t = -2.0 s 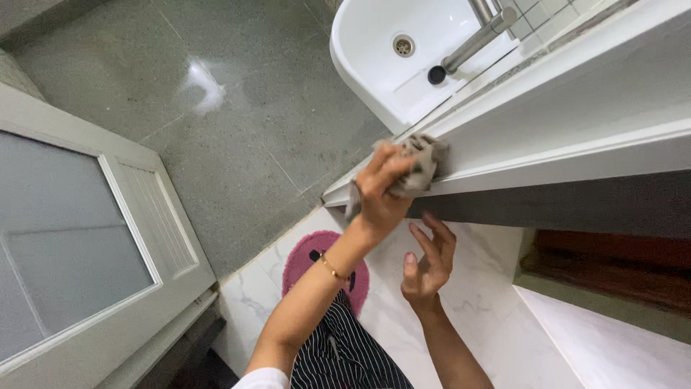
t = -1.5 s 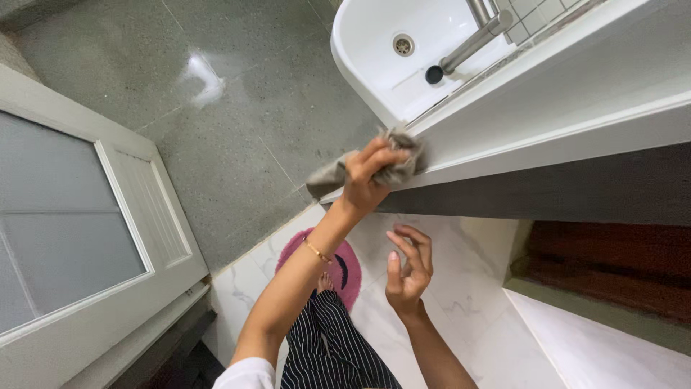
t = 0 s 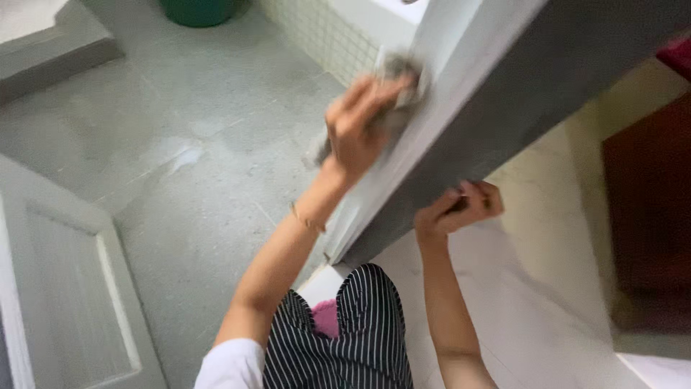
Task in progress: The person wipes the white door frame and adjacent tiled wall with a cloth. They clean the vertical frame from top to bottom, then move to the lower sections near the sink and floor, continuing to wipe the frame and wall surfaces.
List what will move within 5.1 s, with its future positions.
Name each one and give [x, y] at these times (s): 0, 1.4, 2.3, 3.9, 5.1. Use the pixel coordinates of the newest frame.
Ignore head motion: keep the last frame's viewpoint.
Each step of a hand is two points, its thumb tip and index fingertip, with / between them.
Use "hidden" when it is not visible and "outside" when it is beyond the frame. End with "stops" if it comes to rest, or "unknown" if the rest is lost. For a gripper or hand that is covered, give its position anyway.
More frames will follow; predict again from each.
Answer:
grey cleaning cloth: [395, 97] [431, 156] [454, 75] [473, 89] [410, 129]
left hand: [398, 103]/[401, 83] [366, 184]/[379, 153] [354, 201]/[368, 187] [387, 59]/[378, 55] [441, 11]/[438, 13]
right hand: [458, 189]/[465, 180] [424, 166]/[451, 149] [450, 62]/[481, 31] [461, 46]/[485, 23] [390, 124]/[404, 98]

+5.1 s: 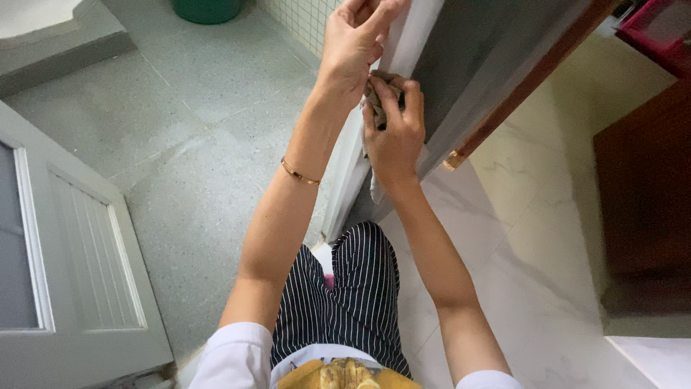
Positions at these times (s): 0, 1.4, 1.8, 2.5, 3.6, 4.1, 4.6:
grey cleaning cloth: [382, 106] [374, 131] [374, 130] [370, 131] [398, 93] [400, 80] [402, 65]
left hand: [396, 4]/[397, 8] [406, 9]/[374, 28] [403, 10]/[370, 29] outside/[373, 27] [383, 6]/[366, 3] [378, 40]/[390, 3] [371, 49]/[396, 12]
right hand: [366, 104]/[374, 79] [351, 113]/[368, 92] [351, 111]/[365, 93] [351, 115]/[363, 99] [391, 91]/[407, 67] unknown

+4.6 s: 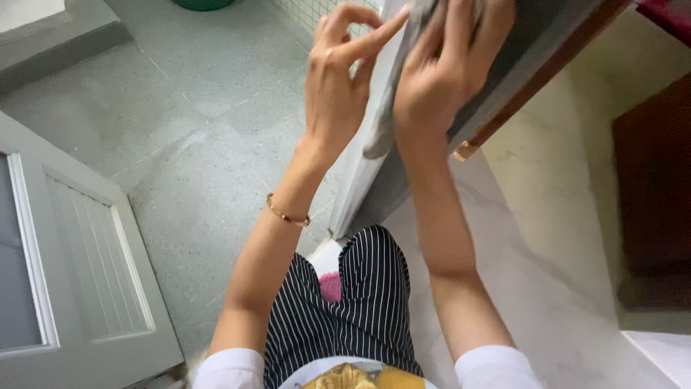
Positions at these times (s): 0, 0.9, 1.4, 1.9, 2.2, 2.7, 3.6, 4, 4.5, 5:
grey cleaning cloth: [405, 65] [379, 137] [342, 201] [340, 180] [321, 146] [334, 189] [330, 208] [325, 200] [324, 222] [322, 224]
left hand: [372, 48]/[399, 8] [325, 215]/[327, 200] [285, 228]/[288, 220] [293, 234]/[298, 227] [300, 234]/[305, 227] [287, 232]/[292, 225] [291, 230]/[295, 222] [293, 228]/[296, 220] [315, 196]/[314, 192] [321, 192]/[323, 190]
right hand: [437, 38]/[453, 7] [373, 142]/[370, 131] [333, 199]/[329, 192] [337, 180]/[337, 175] [319, 153]/[312, 146] [327, 185]/[329, 180] [329, 206]/[326, 201] [327, 201]/[323, 195] [332, 216]/[324, 214] [327, 218]/[319, 215]

